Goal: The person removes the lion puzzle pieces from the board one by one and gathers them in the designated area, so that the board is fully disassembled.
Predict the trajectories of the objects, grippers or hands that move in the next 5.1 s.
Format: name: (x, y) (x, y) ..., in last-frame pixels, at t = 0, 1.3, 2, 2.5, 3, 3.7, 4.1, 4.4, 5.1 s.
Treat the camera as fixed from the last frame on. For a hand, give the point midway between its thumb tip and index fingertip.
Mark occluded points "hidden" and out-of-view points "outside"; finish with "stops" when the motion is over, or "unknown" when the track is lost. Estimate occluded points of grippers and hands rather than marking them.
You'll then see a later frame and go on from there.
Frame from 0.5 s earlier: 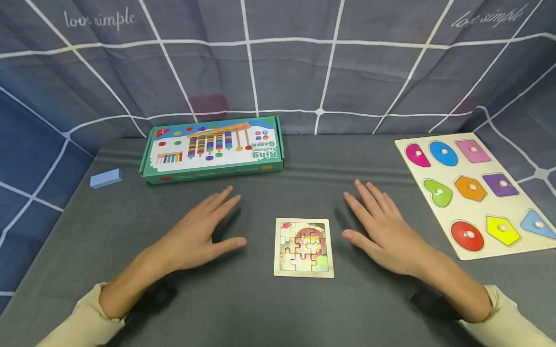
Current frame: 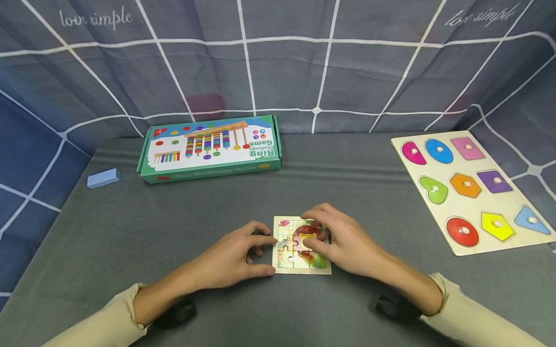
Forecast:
corner puzzle piece with pink bird: (286, 227) (285, 227) (285, 226) (285, 226) (286, 225) (289, 224) (296, 223) (310, 225) (341, 225)
right hand: (300, 232) (284, 233) (283, 233) (281, 231) (283, 227) (286, 225) (293, 225) (308, 227) (339, 227)

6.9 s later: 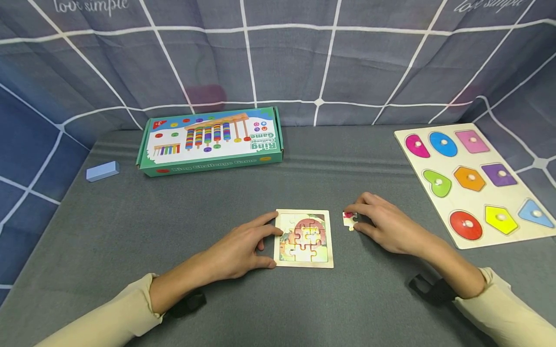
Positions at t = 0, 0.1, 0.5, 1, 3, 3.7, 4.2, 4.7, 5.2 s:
cream puzzle piece with top of lion mane: (302, 221) (302, 221) (302, 221) (302, 221) (303, 220) (305, 220) (316, 216) (329, 217) (346, 221)
right hand: (349, 221) (348, 221) (346, 216) (312, 225) (293, 226) (296, 220) (306, 216) (321, 219) (338, 223)

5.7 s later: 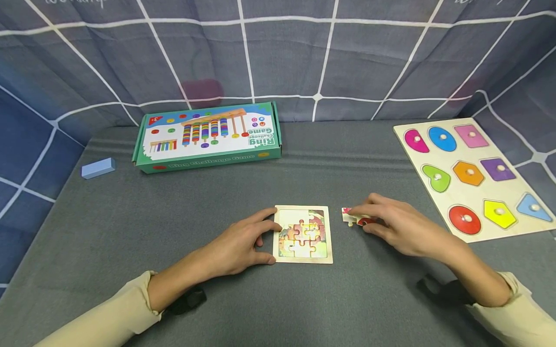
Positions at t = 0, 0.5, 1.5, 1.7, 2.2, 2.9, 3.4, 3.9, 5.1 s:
cream puzzle piece with top of lion mane: (362, 220) (375, 218) stops
right hand: (356, 224) (368, 222) (369, 219) (369, 219) (352, 221) (311, 233) (310, 234) (308, 227) (312, 232)

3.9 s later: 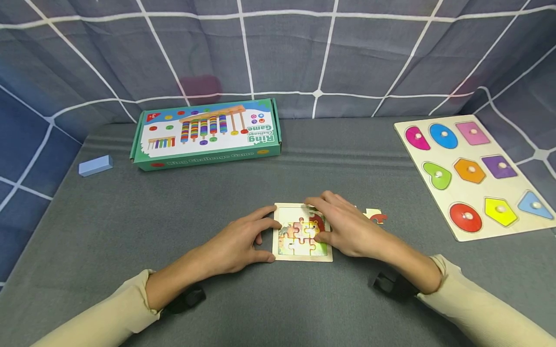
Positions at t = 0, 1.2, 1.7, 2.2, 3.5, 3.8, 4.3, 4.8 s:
corner puzzle piece with leaves and mane: (317, 216) (319, 218) (323, 215) (346, 217) (398, 218) stops
right hand: (308, 225) (312, 230) (315, 219) (336, 221) (394, 223) (395, 223) (394, 221) (378, 219)

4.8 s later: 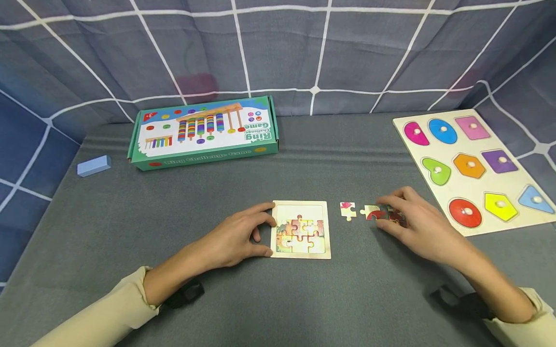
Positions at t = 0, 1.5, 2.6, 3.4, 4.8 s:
green and orange edge puzzle piece: (284, 227) (284, 228) (287, 228) (310, 228) (352, 237)
right hand: (376, 216) (287, 233) (285, 235) (306, 231) (348, 242)

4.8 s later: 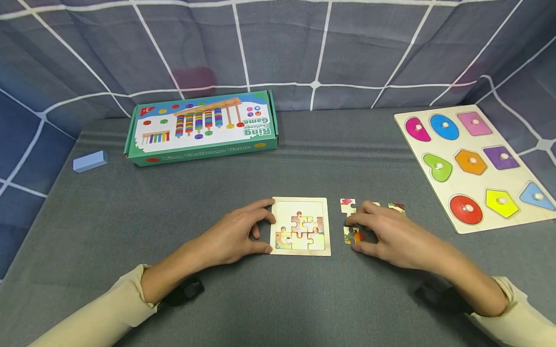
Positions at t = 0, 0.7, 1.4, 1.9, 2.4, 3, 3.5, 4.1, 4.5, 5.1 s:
puzzle piece with lion face: (299, 224) (299, 224) (299, 224) (299, 224) (299, 224) (299, 223) (299, 223) (299, 221) (303, 222) (324, 223)
right hand: (349, 240) (344, 237) (343, 233) (312, 232) (293, 226) (294, 231) (289, 230) (294, 228) (294, 228) (318, 228)

